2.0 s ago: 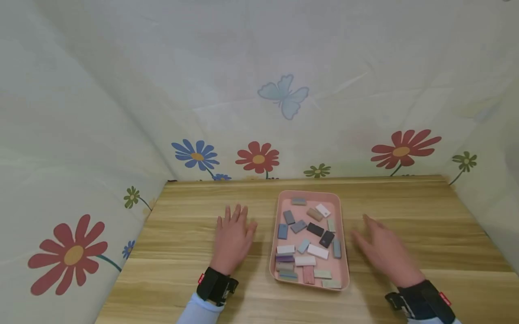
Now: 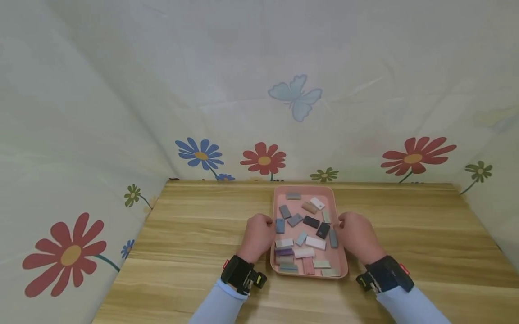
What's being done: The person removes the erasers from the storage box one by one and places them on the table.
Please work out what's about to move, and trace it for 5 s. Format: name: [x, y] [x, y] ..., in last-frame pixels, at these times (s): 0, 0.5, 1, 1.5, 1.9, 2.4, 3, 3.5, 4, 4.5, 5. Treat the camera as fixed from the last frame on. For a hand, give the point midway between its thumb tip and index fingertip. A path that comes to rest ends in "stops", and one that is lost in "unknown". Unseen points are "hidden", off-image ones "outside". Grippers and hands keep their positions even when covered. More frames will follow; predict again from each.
plain white eraser: [315, 242] [315, 242] [310, 247] [311, 247] [327, 219] [370, 201] [360, 203] [359, 204] [360, 206] stops
right hand: [337, 221] [313, 236] [315, 242] [313, 240] [324, 215] [367, 198] [359, 202] [359, 203] [351, 199] [307, 217] [305, 216]

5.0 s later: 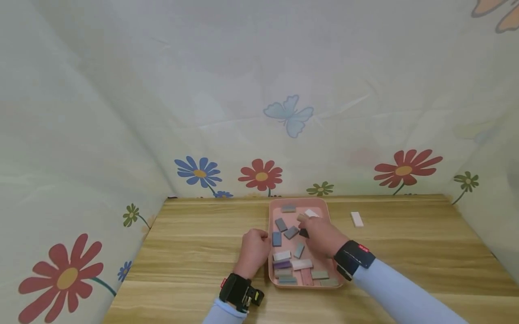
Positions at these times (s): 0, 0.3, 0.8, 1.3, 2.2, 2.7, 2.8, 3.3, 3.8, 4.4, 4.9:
plain black eraser: [303, 232] [303, 233] [303, 236] [304, 239] [367, 209] [370, 212] [370, 213] [370, 214] [370, 217] stops
right hand: [303, 229] [305, 234] [304, 237] [302, 237] [366, 207] [370, 210] [369, 211] [369, 212] [370, 210] [334, 211] [315, 241]

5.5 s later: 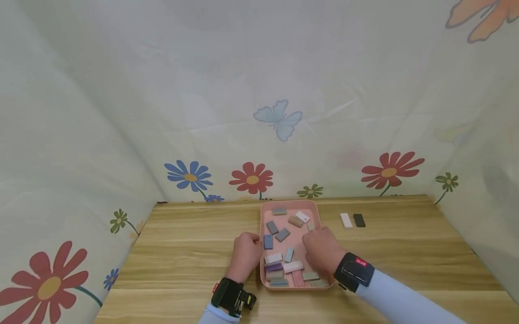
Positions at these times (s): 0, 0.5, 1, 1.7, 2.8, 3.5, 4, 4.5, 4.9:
black eraser with white mark: hidden hidden [300, 253] [328, 214] [374, 212] [373, 214] [374, 215] stops
right hand: [309, 247] [302, 250] [299, 253] [323, 215] [371, 210] [371, 212] [372, 211] [341, 210] [309, 238]

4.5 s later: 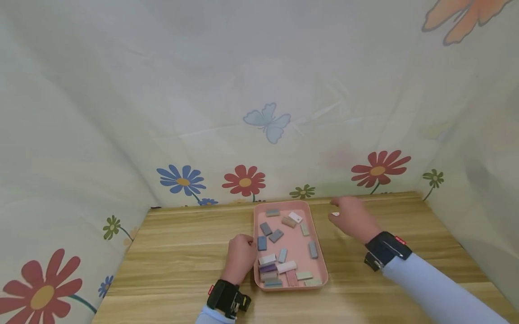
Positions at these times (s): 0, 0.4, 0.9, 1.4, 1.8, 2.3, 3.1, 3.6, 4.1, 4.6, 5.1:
blue-gray eraser: [313, 250] hidden hidden hidden hidden hidden [311, 227] [370, 206] [379, 211] stops
right hand: [332, 209] [301, 238] [298, 249] [294, 251] [299, 250] [300, 251] [312, 227] [368, 205] [376, 209] [375, 211] [363, 204]

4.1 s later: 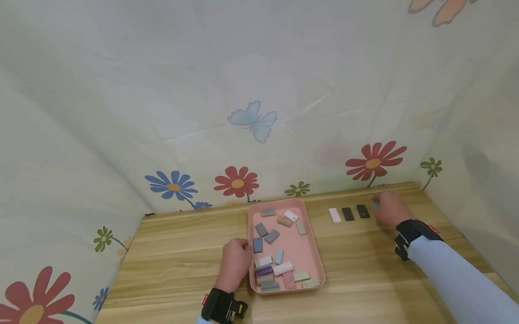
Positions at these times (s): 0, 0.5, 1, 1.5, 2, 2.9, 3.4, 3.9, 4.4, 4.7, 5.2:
tan eraser: [285, 221] [285, 221] [285, 221] [285, 221] [285, 221] hidden hidden [282, 225] [319, 202] [360, 192] [389, 194]
right hand: [373, 204] [372, 205] [359, 200] [296, 208] [281, 213] [281, 222] [284, 226] [281, 226] [317, 203] [355, 195] [384, 197]

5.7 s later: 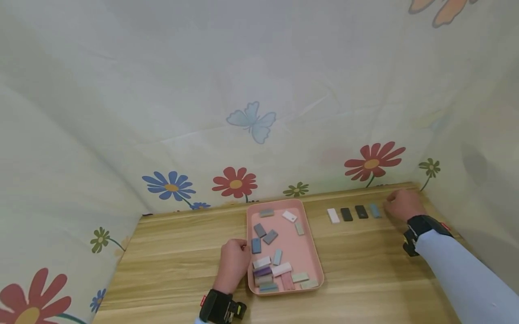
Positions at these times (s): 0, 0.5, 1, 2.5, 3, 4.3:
right hand: [387, 201] [385, 202] [386, 202] [286, 221] [284, 222] [296, 222]

